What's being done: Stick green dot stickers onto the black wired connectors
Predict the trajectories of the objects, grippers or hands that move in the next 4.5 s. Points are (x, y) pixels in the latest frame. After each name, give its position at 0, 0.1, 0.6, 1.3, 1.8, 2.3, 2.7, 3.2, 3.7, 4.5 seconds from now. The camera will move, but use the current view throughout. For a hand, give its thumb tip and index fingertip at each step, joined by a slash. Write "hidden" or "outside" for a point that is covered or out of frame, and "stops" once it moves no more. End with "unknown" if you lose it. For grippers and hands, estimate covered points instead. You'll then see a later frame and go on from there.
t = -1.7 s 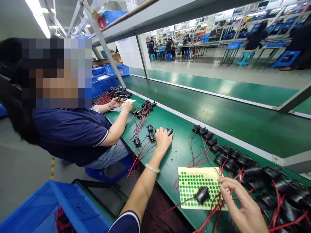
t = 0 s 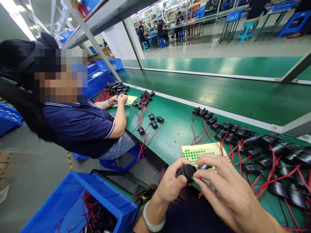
black connector with red wires: (187, 173) (187, 174) (184, 173) (182, 174) (184, 174) (185, 172) (185, 173) (187, 175) (197, 172) (287, 149)
green dot sticker: hidden (192, 178) (190, 178) (187, 178) (187, 176) (188, 172) (188, 173) (189, 174) (200, 172) hidden
left hand: (184, 178)/(193, 172) (185, 179)/(193, 173) (181, 178)/(191, 169) (178, 181)/(189, 171) (177, 176)/(191, 172) (179, 169)/(192, 168) (178, 167)/(191, 174) (178, 166)/(193, 175) (190, 163)/(201, 162) (188, 151)/(184, 143)
right hand: (203, 177)/(195, 177) (203, 177)/(197, 178) (203, 185)/(189, 179) (203, 190)/(191, 183) (200, 180)/(201, 176) (191, 175)/(190, 163) (197, 185)/(187, 173) (204, 193)/(192, 178) (197, 179)/(196, 162) (274, 141)/(284, 137)

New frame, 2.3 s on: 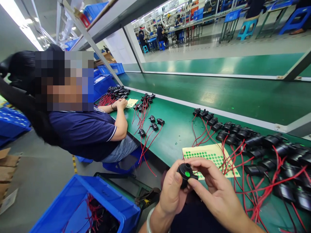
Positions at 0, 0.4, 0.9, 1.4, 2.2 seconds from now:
black connector with red wires: (185, 174) (185, 175) (187, 177) (198, 174) (293, 150)
green dot sticker: (188, 174) (188, 175) (189, 176) (201, 174) hidden
left hand: (179, 172)/(193, 170) (177, 170)/(191, 177) (177, 169)/(193, 178) (190, 165)/(201, 164) (189, 152)/(186, 144)
right hand: (191, 178)/(190, 165) (198, 188)/(187, 175) (204, 196)/(192, 180) (197, 181)/(197, 164) (278, 142)/(289, 137)

